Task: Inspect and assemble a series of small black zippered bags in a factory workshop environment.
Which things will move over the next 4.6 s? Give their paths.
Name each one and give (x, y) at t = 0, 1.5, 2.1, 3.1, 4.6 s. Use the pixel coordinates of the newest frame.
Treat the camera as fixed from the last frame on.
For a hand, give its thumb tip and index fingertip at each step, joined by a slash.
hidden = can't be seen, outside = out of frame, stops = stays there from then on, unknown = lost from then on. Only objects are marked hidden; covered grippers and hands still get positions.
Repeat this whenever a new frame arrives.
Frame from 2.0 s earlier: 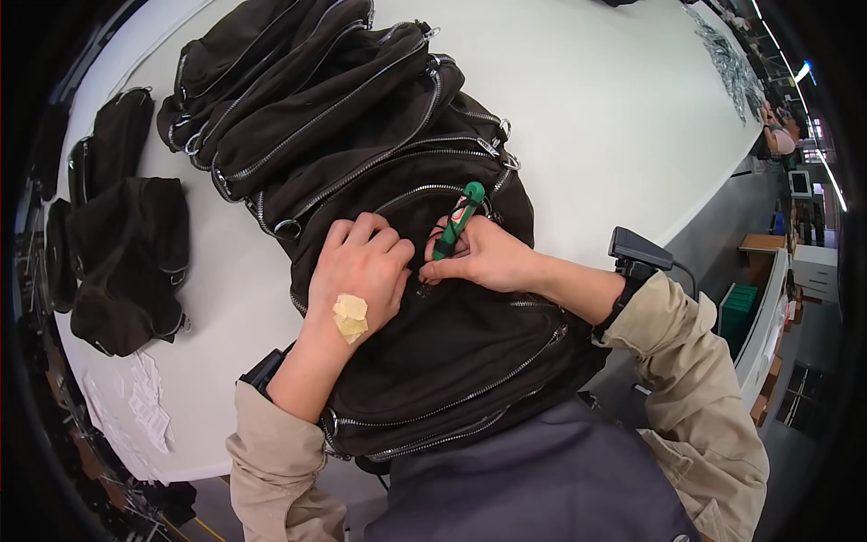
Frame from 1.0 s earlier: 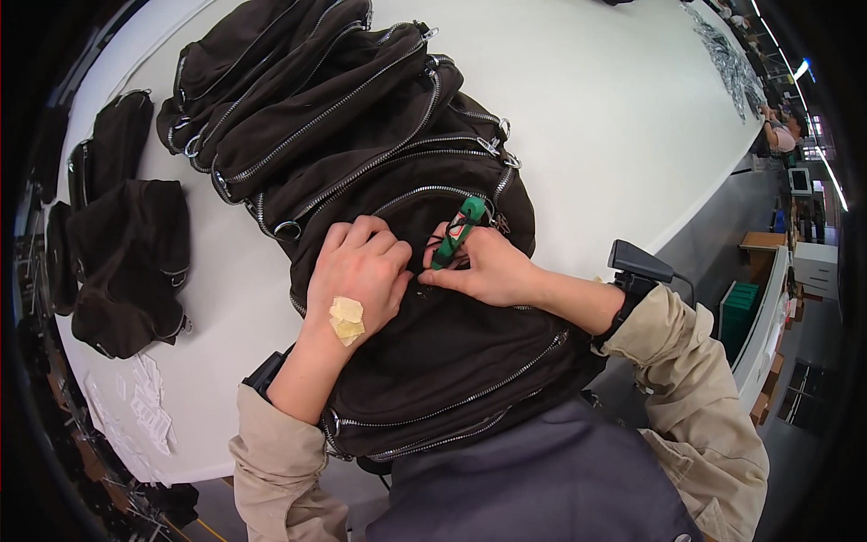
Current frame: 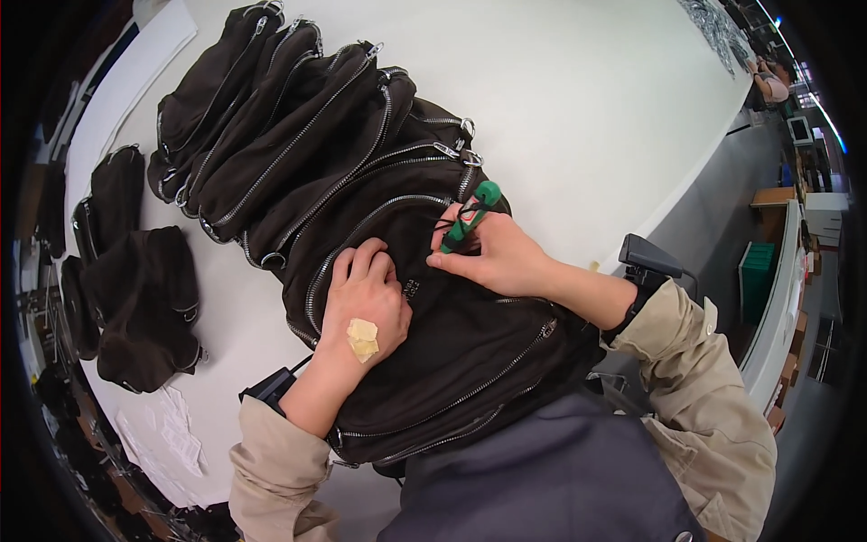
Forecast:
green thread snips: (469, 217) (441, 229) (441, 231) hidden (440, 233)
right hand: (435, 262)/(444, 251) (420, 273)/(426, 260) (421, 275)/(427, 263) unknown

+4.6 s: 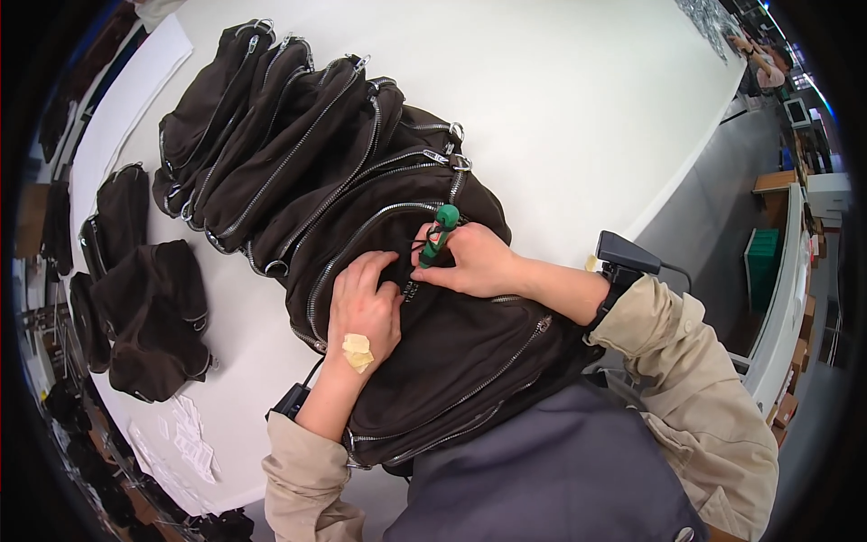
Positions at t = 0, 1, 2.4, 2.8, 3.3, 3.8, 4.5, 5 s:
green thread snips: (438, 236) (434, 236) (709, 318) (714, 334) (640, 382) (669, 339) (390, 373) (235, 456)
black zippered bag: (396, 251) (398, 248) (406, 233) (400, 267) (397, 280) (481, 383) (408, 485) (408, 485)
left hand: (398, 300)/(394, 295) (400, 300)/(390, 288) (390, 276)/(390, 264) (179, 400)/(193, 386) (315, 307)/(285, 277) (408, 384)/(414, 359) (407, 372)/(404, 352) (277, 367)/(220, 352)
right hand: (420, 277)/(425, 262) (418, 277)/(425, 265) (641, 275)/(644, 277) (659, 281)/(661, 286) (576, 315)/(587, 265) (615, 286)/(620, 254) (407, 365)/(322, 358) (441, 187)/(388, 176)

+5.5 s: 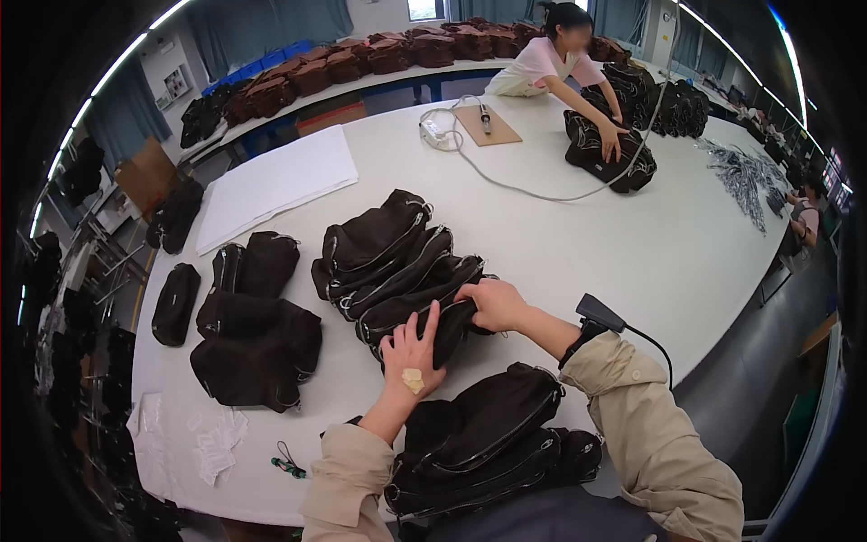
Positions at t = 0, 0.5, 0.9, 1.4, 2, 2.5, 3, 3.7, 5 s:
black zippered bag: (440, 329) (439, 354) (434, 352) (433, 354) (446, 358) (444, 376) (453, 409) stops
black zippered bag: (417, 298) (417, 298) (417, 298) (417, 298) (417, 298) (417, 298) (438, 334) (421, 335) (415, 338)
small piece of yellow tape: hidden (452, 376) (448, 370) (462, 358) (482, 341) hidden hidden hidden hidden
left hand: (445, 373)/(431, 305) (405, 357)/(409, 349) (407, 354)/(407, 351) (408, 356)/(408, 353) (416, 364)/(423, 347) (464, 439)/(457, 394) (380, 351)/(376, 338) (365, 347)/(375, 319) (366, 347)/(375, 326)
right hand: (477, 317)/(458, 290) (487, 424)/(484, 412) (455, 377)/(454, 365) (450, 379)/(454, 375) (486, 342)/(490, 343) (472, 421)/(464, 409) (479, 382)/(477, 376) (441, 360)/(441, 356) (437, 350)/(439, 343)

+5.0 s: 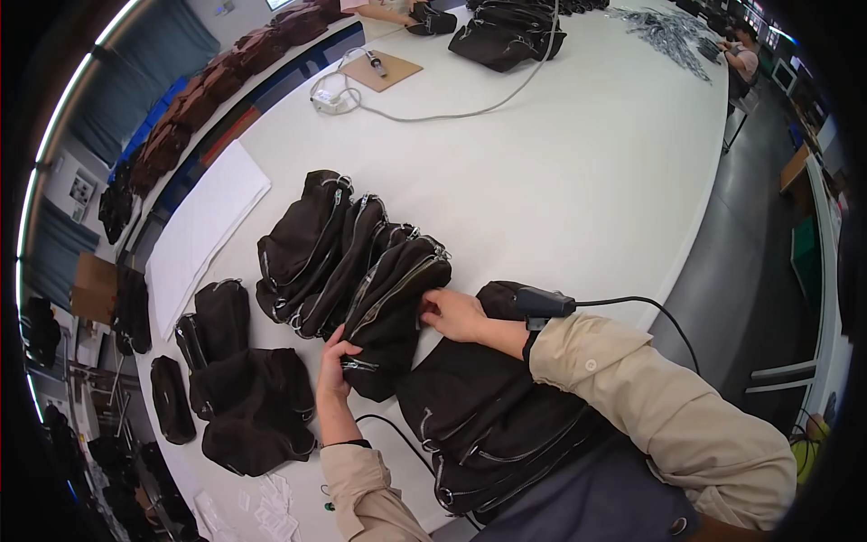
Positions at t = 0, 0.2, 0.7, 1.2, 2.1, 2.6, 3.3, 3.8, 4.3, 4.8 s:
black zippered bag: (393, 325) (394, 325) (394, 327) (400, 325) (398, 327) (395, 328) (393, 328) (393, 328) (424, 306) (381, 319)
small piece of yellow tape: hidden hidden hidden (431, 330) (429, 331) (429, 332) hidden hidden (464, 301) (422, 304)
left hand: (353, 349)/(354, 320) (352, 350)/(353, 321) (354, 349)/(356, 320) (357, 346)/(358, 319) (357, 346)/(359, 319) (357, 345)/(359, 320) (359, 344)/(359, 319) (360, 344)/(361, 319) (402, 365)/(399, 334) (336, 343)/(324, 325)
right hand: (426, 319)/(425, 310) (433, 337)/(434, 330) (421, 324)/(431, 330) (436, 332)/(443, 332) (426, 319)/(433, 327) (432, 339)/(440, 340) (422, 334)/(427, 327) (425, 330)/(430, 322) (481, 309)/(479, 307) (433, 314)/(427, 309)

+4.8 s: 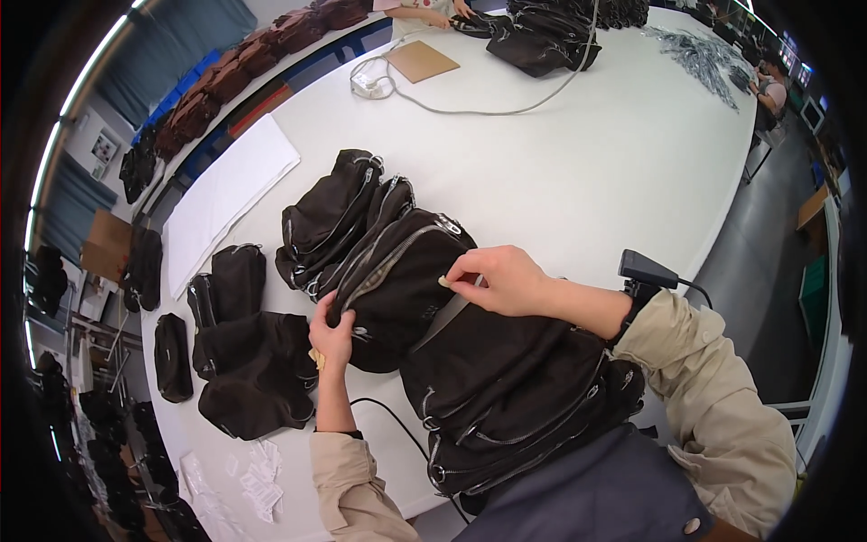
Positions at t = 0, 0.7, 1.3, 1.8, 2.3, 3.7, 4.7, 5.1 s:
green thread snips: (324, 471) (324, 471) (324, 471) (324, 471) (324, 471) (351, 436) hidden hidden
black zippered bag: (402, 291) (412, 292) (415, 296) (413, 296) hidden (401, 311) (415, 296) (413, 295)
left hand: (353, 314)/(343, 295) (385, 328)/(384, 297) stops
right hand: (453, 291)/(449, 286) (427, 316)/(425, 311) (453, 321)/(451, 318) (449, 315)/(452, 311) (446, 313)/(450, 311) (438, 393)/(417, 384) (463, 319)/(451, 312) (461, 320)/(450, 313)

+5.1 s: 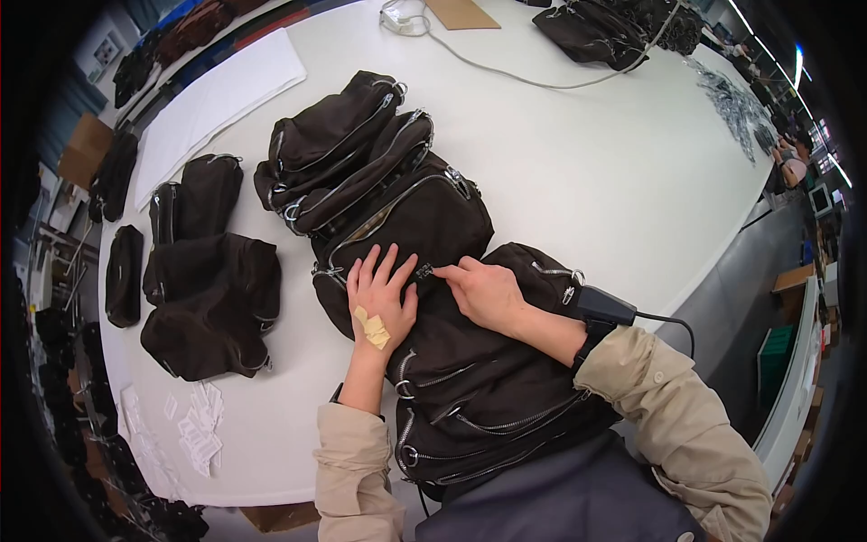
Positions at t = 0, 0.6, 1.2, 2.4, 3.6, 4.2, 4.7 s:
black zippered bag: (409, 244) (410, 243) (407, 241) (387, 262) (462, 305) (448, 310) (448, 310)
black zippered bag: hidden hidden hidden hidden (410, 212) (398, 229) (393, 223)
left hand: (411, 285)/(415, 256) (410, 286)/(413, 255) (414, 290)/(414, 258) (336, 340)/(285, 309) (367, 289)/(379, 241) (328, 218)/(323, 211) (353, 253)/(326, 218)
right hand: (452, 283)/(441, 273) (451, 284)/(436, 271) (431, 316)/(404, 304) (448, 210)/(429, 189) (455, 323)/(444, 294) (457, 319)/(453, 301) (420, 282)/(427, 260)

